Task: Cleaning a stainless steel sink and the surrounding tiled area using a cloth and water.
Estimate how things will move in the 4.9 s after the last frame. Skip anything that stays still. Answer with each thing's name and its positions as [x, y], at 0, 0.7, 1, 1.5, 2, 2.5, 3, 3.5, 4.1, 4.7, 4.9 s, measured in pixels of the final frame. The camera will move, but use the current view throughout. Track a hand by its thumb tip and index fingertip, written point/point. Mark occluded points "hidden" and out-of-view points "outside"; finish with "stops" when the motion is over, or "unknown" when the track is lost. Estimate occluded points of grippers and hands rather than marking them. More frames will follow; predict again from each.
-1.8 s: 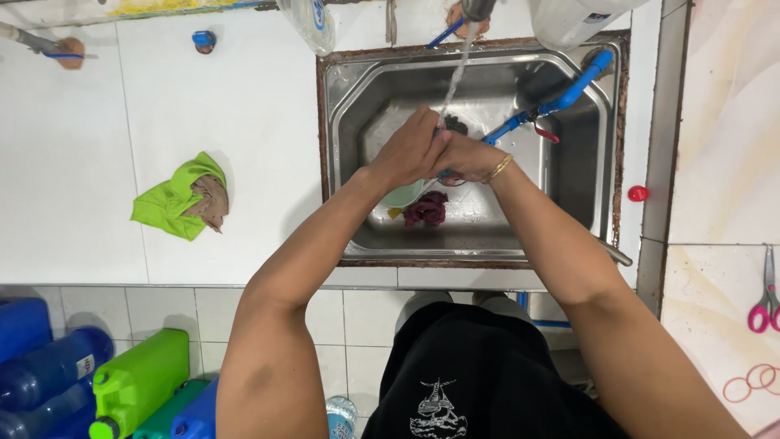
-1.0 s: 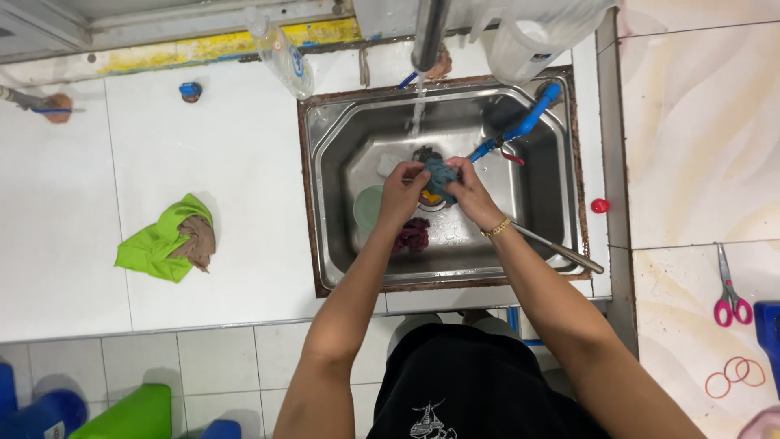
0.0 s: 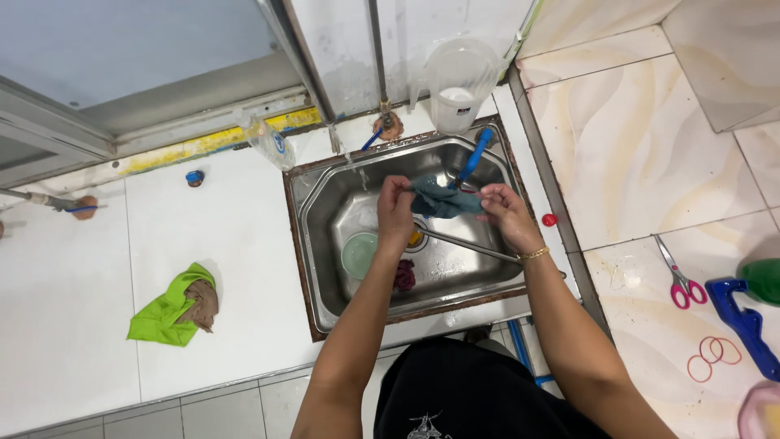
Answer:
blue-gray cloth: [444, 200] [417, 197] [389, 184] [388, 207] [465, 235] [454, 239] [412, 239] [428, 244] [487, 177] [376, 194] [365, 223]
maroon cloth: [403, 276] [403, 276] [403, 276] [403, 276] [385, 283] [418, 234] [388, 241] [385, 234] [433, 178] [335, 173] [334, 178]
left hand: [408, 192]/[409, 186] [385, 172]/[386, 162] [396, 186]/[355, 150] [385, 221]/[388, 197] [408, 273]/[408, 269] [414, 234]/[409, 245] [376, 214]/[385, 225] [354, 222]/[352, 223] [415, 190]/[400, 180] [356, 188]/[348, 173] [353, 200]/[350, 185]
right hand: [483, 197]/[482, 187] [421, 173]/[419, 167] [383, 176]/[388, 175] [416, 230]/[420, 183] [463, 235]/[463, 224] [461, 233]/[451, 219] [418, 231]/[418, 222] [419, 206]/[418, 208] [491, 168]/[488, 167] [390, 204]/[391, 209] [376, 227]/[390, 175]

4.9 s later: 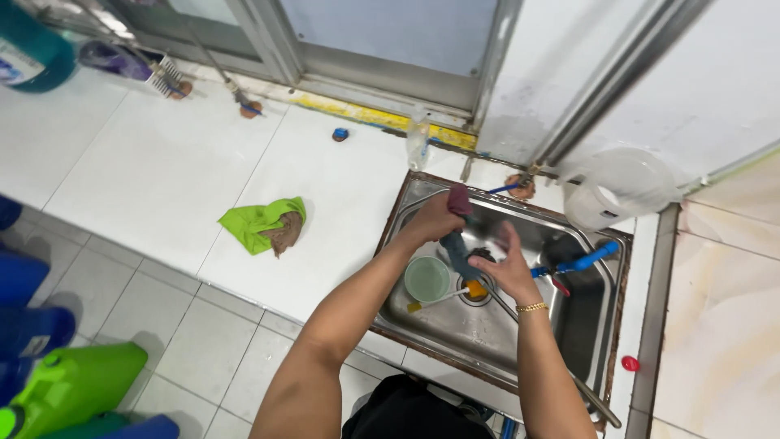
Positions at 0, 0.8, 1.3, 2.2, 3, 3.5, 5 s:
blue-gray cloth: [457, 251] [467, 254] [480, 273] hidden [483, 284] [469, 260] outside
maroon cloth: [458, 200] [483, 239] [477, 238] hidden hidden hidden outside
left hand: [461, 227]/[464, 214] [488, 233]/[498, 215] [478, 245]/[480, 221] [494, 272]/[490, 263] [487, 276]/[494, 270] [461, 269]/[474, 248] outside
right hand: [466, 260]/[502, 226] [466, 255]/[476, 234] [496, 247]/[479, 257] [477, 288]/[478, 284] [481, 304]/[481, 295] [456, 270]/[473, 250] outside

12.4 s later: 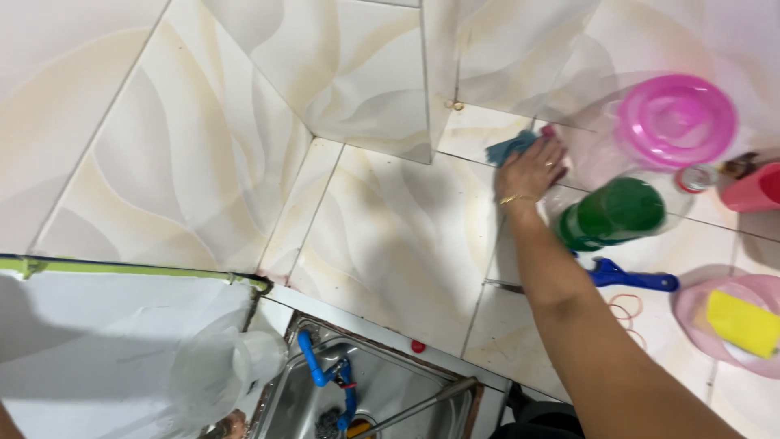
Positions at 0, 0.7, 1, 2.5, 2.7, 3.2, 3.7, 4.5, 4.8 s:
blue-gray cloth: [509, 148] [548, 289] [616, 325] [456, 275] [501, 185] [584, 237] [650, 201] [498, 124] [460, 126]
maroon cloth: [551, 141] [533, 325] [619, 370] hidden [510, 161] [593, 213] [690, 232] [555, 141] [522, 128]
plastic bottle of green liquid: [622, 210] [622, 210] [619, 200] [363, 363] [368, 288] [379, 249] [356, 248] stops
clear pitcher with pink lid: [658, 132] [658, 132] [658, 132] [658, 132] [658, 132] [658, 132] [665, 126] [494, 186] [492, 185]
right hand: [513, 155]/[542, 137] [566, 287]/[561, 267] [646, 327]/[627, 303] [465, 267]/[443, 262] [509, 199]/[500, 171] [615, 243]/[586, 222] [620, 223]/[653, 195] [506, 134]/[499, 116] [469, 145]/[459, 127]

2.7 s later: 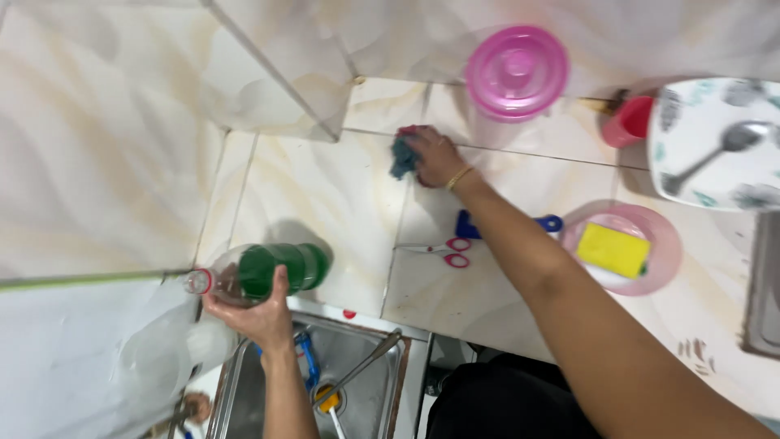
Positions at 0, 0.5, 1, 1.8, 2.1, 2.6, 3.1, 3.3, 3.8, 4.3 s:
blue-gray cloth: [403, 156] [485, 196] [540, 153] [397, 96] [362, 103] [520, 109] [486, 144] [472, 159] [467, 171] [470, 165]
maroon cloth: [408, 132] [494, 171] [578, 178] [452, 105] [422, 96] [578, 122] [459, 199] [446, 208] hidden hidden
plastic bottle of green liquid: [262, 272] [274, 234] [251, 237] stops
clear pitcher with pink lid: [513, 85] [513, 85] [513, 83] [341, 164] [337, 164] [348, 202] [349, 198] [349, 196] [471, 83] [582, 85]
left hand: [287, 268]/[213, 281] [302, 233]/[224, 244] [532, 139]/[504, 77] [326, 206]/[272, 207] [329, 214]/[272, 212] [354, 245]/[303, 230] [363, 235]/[297, 224] [361, 230]/[299, 220] [497, 122]/[455, 92] [599, 132]/[569, 91]
right hand: [414, 168]/[400, 142] [513, 197]/[487, 180] [515, 178]/[544, 146] [406, 105]/[396, 87] [375, 120]/[362, 103] [519, 137]/[527, 108] [412, 186]/[403, 184] [483, 160]/[476, 153] [406, 212]/[418, 190] [475, 197]/[490, 171]

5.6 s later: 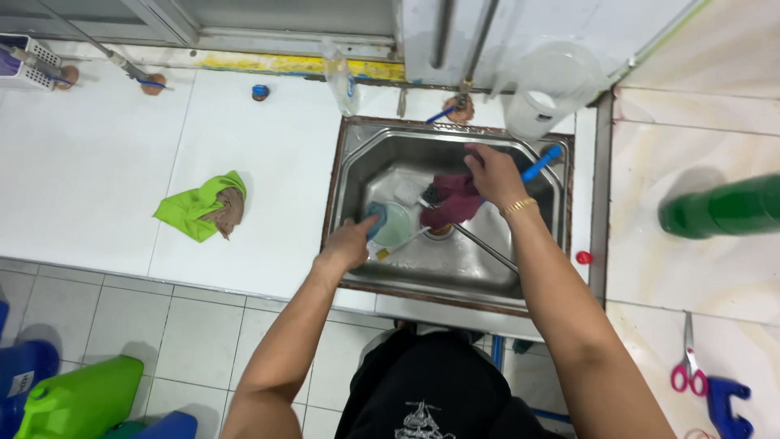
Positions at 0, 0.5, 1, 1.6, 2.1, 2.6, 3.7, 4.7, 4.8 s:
blue-gray cloth: [374, 218] [341, 257] [348, 240] [403, 202] [413, 211] [418, 173] [422, 196] [431, 197] [443, 203]
maroon cloth: [452, 201] [424, 158] [429, 177] [422, 183] [422, 194] [429, 191] hidden hidden hidden
left hand: [360, 247]/[374, 217] [320, 269]/[323, 250] [325, 243]/[331, 247] [386, 186]/[386, 181] [417, 181]/[421, 173] [432, 196]/[420, 157] [415, 210]/[413, 189] [428, 200]/[424, 177] [436, 225]/[435, 185]
right hand: [468, 155]/[468, 148] [431, 148]/[430, 114] [436, 153]/[437, 119] [418, 169]/[422, 166] [423, 183]/[418, 176] [430, 168]/[425, 173] [436, 117]/[442, 120] [444, 187]/[424, 195] [446, 187]/[424, 194]

